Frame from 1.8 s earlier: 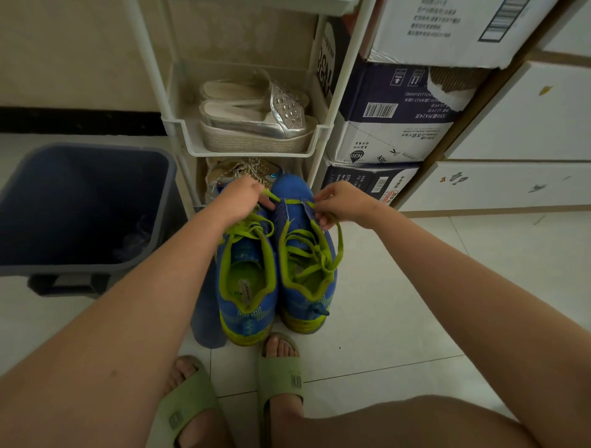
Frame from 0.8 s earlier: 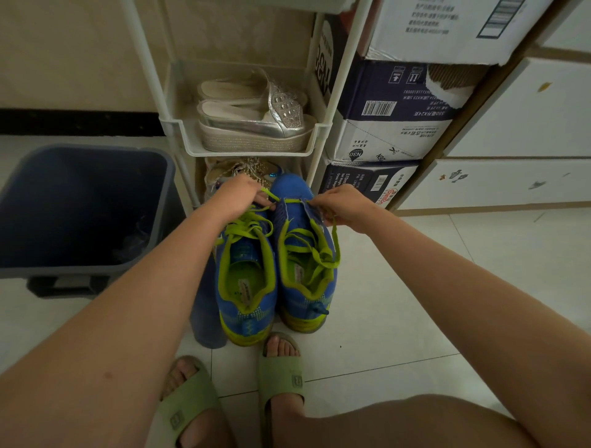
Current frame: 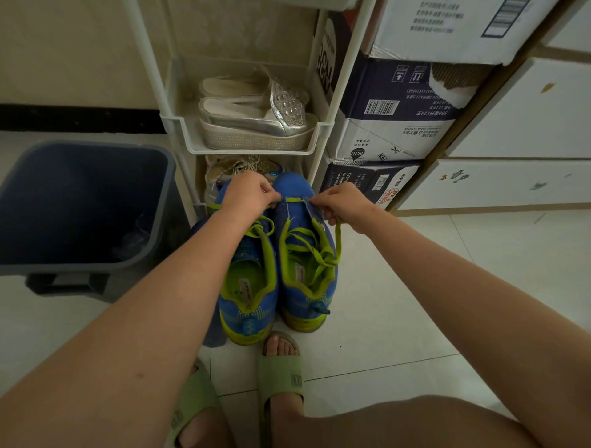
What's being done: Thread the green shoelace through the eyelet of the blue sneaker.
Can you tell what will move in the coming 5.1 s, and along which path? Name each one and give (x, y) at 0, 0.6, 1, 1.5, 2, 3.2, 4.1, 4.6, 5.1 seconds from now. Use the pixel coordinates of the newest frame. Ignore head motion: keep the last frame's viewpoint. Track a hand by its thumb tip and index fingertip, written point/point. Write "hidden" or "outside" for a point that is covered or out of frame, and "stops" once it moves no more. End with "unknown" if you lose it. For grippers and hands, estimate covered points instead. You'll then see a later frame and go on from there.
green shoelace: (312, 242) (312, 242) (312, 241) (313, 241) (310, 234) (319, 237) (320, 238) (321, 238) (319, 227)
left hand: (282, 192)/(275, 200) (261, 188)/(268, 201) (266, 185)/(265, 199) (265, 188)/(264, 202) (251, 172)/(260, 189) (254, 182)/(253, 185) (275, 188)/(270, 199) (269, 182)/(261, 189) (266, 161)/(267, 171)
right hand: (311, 201)/(314, 208) (312, 204)/(315, 212) (314, 199)/(316, 209) (314, 202)/(314, 212) (325, 205)/(325, 214) (317, 202)/(316, 209) (313, 200)/(312, 204) (314, 202)/(313, 207) (316, 169)/(315, 171)

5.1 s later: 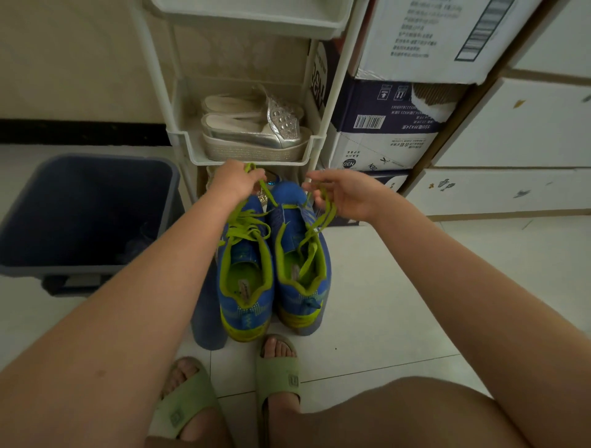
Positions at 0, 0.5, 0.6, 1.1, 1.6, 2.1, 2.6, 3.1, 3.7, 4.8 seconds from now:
green shoelace: (312, 231) (309, 206) (310, 207) (295, 203) (286, 231) (297, 243) (294, 248) (285, 245) (288, 248) (294, 246)
left hand: (264, 171)/(264, 180) (275, 152)/(289, 170) (285, 149)/(300, 162) (300, 158)/(311, 173) (251, 182)/(260, 182) (278, 195)/(287, 190) (270, 200)/(267, 200) (238, 183)/(247, 190) (276, 207)/(262, 200) (280, 187)/(271, 184)
right hand: (309, 178)/(307, 180) (298, 136)/(288, 128) (296, 135)/(288, 119) (301, 115)/(293, 89) (325, 192)/(317, 191) (307, 208)/(304, 209) (294, 205)/(304, 206) (301, 216)/(309, 212) (318, 214)/(312, 221) (315, 195)/(307, 198)

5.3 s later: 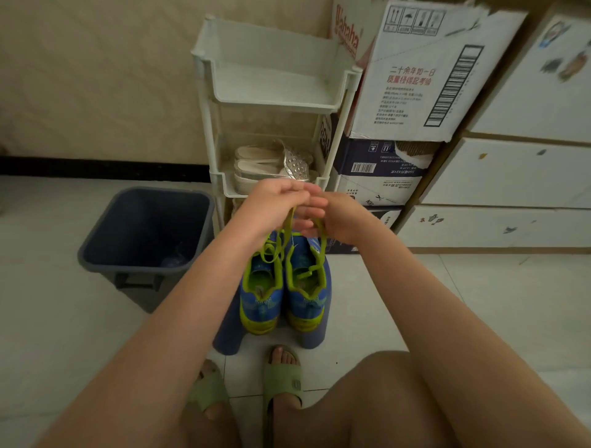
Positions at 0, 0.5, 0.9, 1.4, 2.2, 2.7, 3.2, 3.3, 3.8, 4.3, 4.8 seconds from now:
green shoelace: (309, 245) (327, 224) (326, 214) (338, 210) (303, 237) (312, 238) (296, 238) (294, 237) (304, 233) (285, 234) (290, 233)
left hand: (305, 194)/(319, 192) (315, 226)/(322, 226) (319, 174)/(349, 197) (348, 214)/(366, 219) (290, 200)/(305, 204) (311, 224)/(316, 231) (292, 239)/(294, 244) (298, 240)/(296, 244) (293, 237)/(292, 242) (290, 231)/(290, 235) (268, 211)/(290, 226)
right hand: (303, 191)/(293, 199) (320, 173)/(307, 161) (321, 155)/(303, 134) (326, 143)/(311, 124) (303, 196)/(284, 184) (336, 180)/(319, 178) (333, 219)/(341, 231) (320, 225)/(321, 224) (317, 220)/(322, 230) (289, 234)/(292, 239) (295, 227)/(295, 229)

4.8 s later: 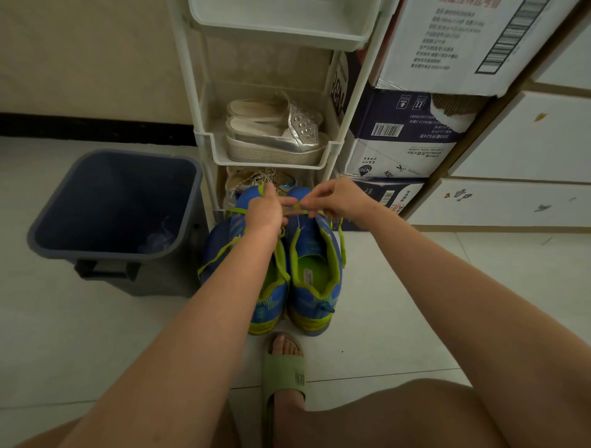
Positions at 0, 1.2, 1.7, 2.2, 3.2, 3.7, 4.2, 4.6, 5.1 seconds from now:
green shoelace: (295, 212) (294, 209) (290, 206) (292, 206) (273, 211) (247, 201) (284, 203) (273, 201) (263, 197)
left hand: (268, 183)/(296, 203) (282, 207)/(280, 216) (285, 205)/(284, 216) (281, 210)/(282, 208) (283, 210)/(277, 216) (202, 174)/(225, 179) (287, 213)/(276, 217) (255, 192)/(247, 197) (265, 197)/(278, 195)
right hand: (302, 205)/(302, 207) (307, 210)/(306, 211) (301, 213)/(301, 213) (296, 213)/(297, 211) (258, 198)/(253, 199) (309, 227)/(324, 234) (324, 220)/(324, 227) (320, 223)/(325, 231) (315, 222)/(323, 225)

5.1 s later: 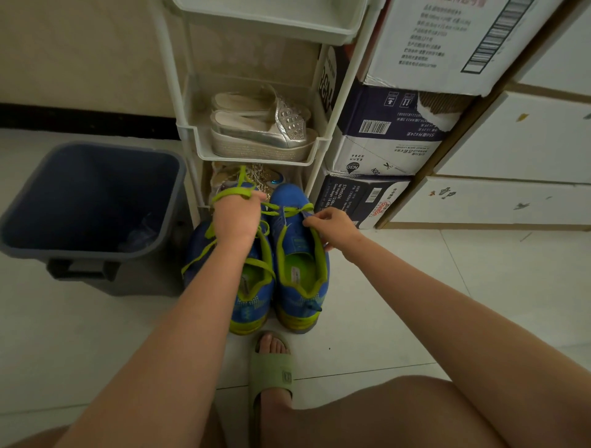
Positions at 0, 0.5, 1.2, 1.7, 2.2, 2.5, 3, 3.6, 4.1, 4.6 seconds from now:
green shoelace: (249, 194) (267, 199) (267, 198) (267, 200) (265, 195) (266, 200) (267, 200) (269, 202) (263, 179) (272, 192)
left hand: (251, 194)/(265, 192) (276, 205)/(262, 215) (273, 200)/(262, 220) (272, 209)/(263, 217) (275, 200)/(266, 216) (275, 211)/(262, 217) (274, 214)/(260, 216) (256, 206)/(250, 206) (270, 176)/(272, 181) (252, 174)/(262, 175)
right hand: (302, 220)/(311, 223) (302, 219)/(311, 222) (305, 207)/(307, 205) (292, 210)/(287, 211) (290, 208)/(289, 214) (286, 204)/(303, 210) (272, 208)/(294, 216) (275, 212)/(296, 214) (285, 171)/(273, 194) (299, 163)/(287, 176)

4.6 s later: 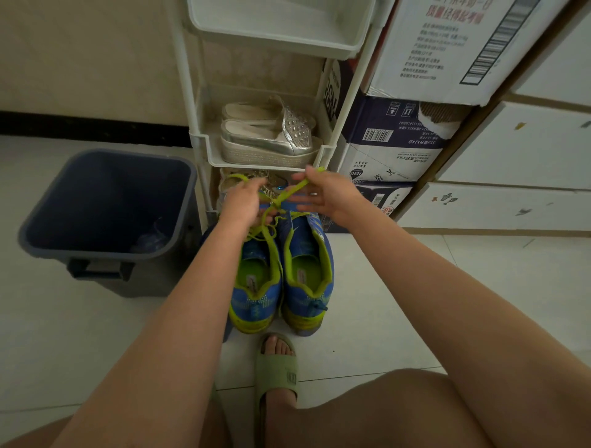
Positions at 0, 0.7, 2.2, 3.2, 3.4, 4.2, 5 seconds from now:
green shoelace: (280, 197) (294, 194) (297, 199) (290, 201) (285, 198) (288, 194) (300, 199)
left hand: (260, 180)/(270, 181) (229, 213)/(217, 208) (288, 162)/(293, 161) (296, 204)/(297, 208) (292, 210)/(291, 208) (299, 210)/(295, 206) (305, 212)/(306, 210)
right hand: (305, 169)/(294, 182) (342, 136)/(323, 138) (295, 200)/(289, 208) (306, 198)/(305, 215) (303, 215)/(318, 227) (327, 226)/(314, 225) (327, 229)/(315, 225)

